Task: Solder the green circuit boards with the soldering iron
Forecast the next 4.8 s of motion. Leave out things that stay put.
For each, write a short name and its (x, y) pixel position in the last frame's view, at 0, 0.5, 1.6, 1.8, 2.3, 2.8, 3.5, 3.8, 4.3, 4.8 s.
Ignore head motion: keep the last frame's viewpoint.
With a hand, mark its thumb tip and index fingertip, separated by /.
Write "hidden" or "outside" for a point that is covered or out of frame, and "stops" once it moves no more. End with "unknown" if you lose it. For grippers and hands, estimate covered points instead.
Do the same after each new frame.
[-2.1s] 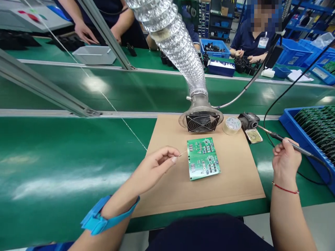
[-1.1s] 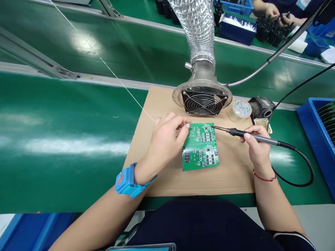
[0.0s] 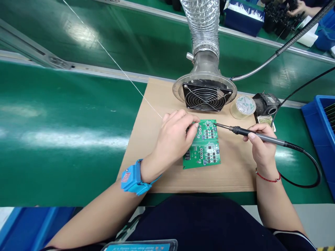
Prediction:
soldering iron: (254, 135) (253, 134) (254, 134) (254, 135) (254, 135) (262, 137) (262, 141) stops
thin silver solder wire: (125, 73) (115, 80) (126, 75) (127, 76) (134, 73) (120, 81) (142, 85) (144, 86) (146, 87) (147, 88)
left hand: (194, 123)/(198, 124) (189, 121)/(196, 121) (189, 126)/(196, 126) (190, 126)/(197, 126) (199, 127)/(204, 126) (190, 136)/(198, 137) (197, 143)/(202, 147) (199, 144)/(204, 147) (198, 143)/(202, 148) (203, 145)/(206, 150)
right hand: (248, 133)/(249, 131) (247, 133)/(249, 132) (249, 133)/(250, 131) (249, 133)/(250, 132) (248, 133)/(250, 132) (258, 135)/(260, 135) (253, 141)/(257, 140) (253, 140)/(255, 140) (254, 140)/(256, 140) (256, 140)/(258, 141)

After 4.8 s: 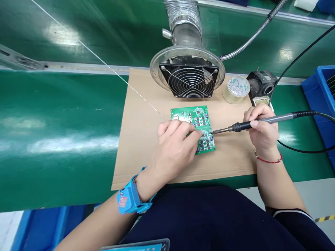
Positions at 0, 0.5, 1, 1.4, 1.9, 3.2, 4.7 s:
soldering iron: (256, 123) (256, 123) (256, 122) (221, 147) (245, 137) (238, 145) (240, 148)
thin silver solder wire: (115, 73) (117, 69) (91, 84) (79, 65) (66, 83) (83, 64) (90, 66)
left hand: (194, 133)/(199, 138) (200, 133)/(203, 137) (193, 141)/(201, 143) (197, 148)/(200, 156) (170, 140)/(176, 144) (162, 117)/(173, 122) (169, 121)/(178, 124)
right hand: (250, 121)/(253, 122) (248, 122)/(252, 123) (250, 117)/(251, 118) (210, 150)/(210, 135) (230, 137)/(239, 125) (224, 141)/(225, 134) (227, 145)/(226, 137)

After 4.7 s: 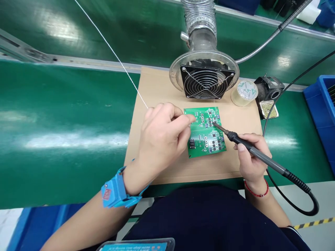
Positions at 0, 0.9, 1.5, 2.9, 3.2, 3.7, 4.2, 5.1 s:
soldering iron: (251, 149) (253, 150) (253, 150) (258, 176) (258, 176) (261, 179) (260, 180) (265, 178)
thin silver solder wire: (122, 64) (127, 66) (137, 69) (140, 80) (143, 80) (148, 80) (148, 81) (144, 86)
left hand: (185, 120)/(193, 124) (188, 125)/(194, 126) (194, 127)/(201, 129) (201, 140)/(204, 144) (202, 140)/(204, 145) (206, 142)/(206, 148) (207, 139)/(209, 144) (206, 146)/(207, 151)
right hand: (238, 145)/(238, 137) (239, 146)/(239, 139) (239, 148)/(238, 141) (246, 171)/(244, 164) (246, 170)/(244, 164) (249, 175)/(246, 169) (248, 175)/(246, 169) (254, 176)/(251, 171)

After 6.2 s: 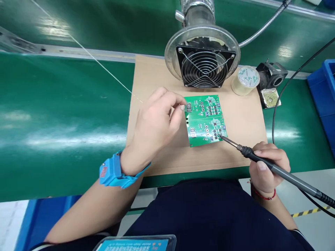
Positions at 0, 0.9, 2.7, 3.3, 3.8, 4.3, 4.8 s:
soldering iron: (267, 163) (264, 168) (251, 138) (239, 134) (237, 131) (230, 135) (267, 117)
thin silver solder wire: (105, 68) (107, 72) hidden (114, 27) (70, 50) (81, 49) (76, 48)
left hand: (179, 106)/(184, 109) (179, 101)/(180, 99) unknown
right hand: (257, 162)/(254, 157) (253, 167)/(250, 159) (237, 139)/(241, 122) (221, 135)/(224, 117) (224, 135)/(231, 115) (215, 143)/(224, 122) (256, 116)/(254, 104)

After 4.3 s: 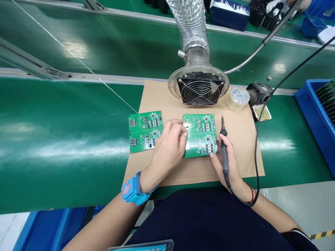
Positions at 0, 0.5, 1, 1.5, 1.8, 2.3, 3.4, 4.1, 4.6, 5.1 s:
soldering iron: (225, 148) (255, 131) (253, 117) (249, 119) (249, 119) (249, 119) (249, 120) (250, 120) (249, 120) (260, 124)
thin silver solder wire: (105, 84) (102, 85) (117, 71) (125, 76) (131, 78) (130, 79) (134, 82) (134, 81) (138, 81) (131, 86)
left hand: (183, 132)/(185, 135) (177, 127)/(181, 129) (178, 119)/(183, 123) (179, 118)/(185, 121) (182, 117)/(188, 119) (180, 117)/(185, 119) (187, 118)/(192, 121) (187, 119)/(192, 122) (192, 122)/(197, 123) (185, 138)/(191, 140)
right hand: (211, 155)/(219, 136) (245, 131)/(243, 120) (249, 111)/(248, 115) (246, 114)/(244, 118) (244, 114)/(242, 118) (244, 114)/(243, 118) (245, 114)/(243, 118) (245, 115)/(244, 119) (245, 114)/(243, 119) (259, 118)/(255, 123)

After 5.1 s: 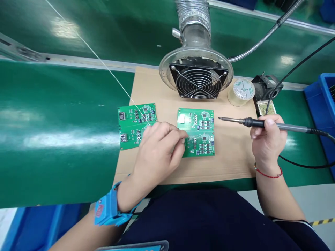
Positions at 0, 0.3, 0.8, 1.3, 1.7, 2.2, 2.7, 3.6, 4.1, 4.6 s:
soldering iron: (267, 124) (259, 142) (257, 141) (257, 142) (257, 142) (258, 138) (245, 155) (239, 152) stops
thin silver solder wire: (110, 71) (119, 68) (121, 73) (129, 75) (134, 74) (90, 78) (126, 58) (137, 68) stops
left hand: (181, 136)/(187, 139) (183, 136)/(189, 140) (188, 136)/(193, 139) (192, 136)/(195, 141) (199, 135)/(200, 140) (176, 118)/(183, 118) (180, 117)/(187, 119) (188, 115)/(193, 118) (191, 119)/(193, 123) (196, 122)/(198, 127)
right hand: (267, 117)/(260, 123) (258, 137)/(253, 139) (252, 136)/(248, 138) (254, 137)/(251, 139) (253, 137)/(249, 139) (249, 139)/(251, 131) (228, 150)/(233, 141) (224, 148)/(229, 141) (226, 152)/(229, 143) (226, 151)/(229, 144)

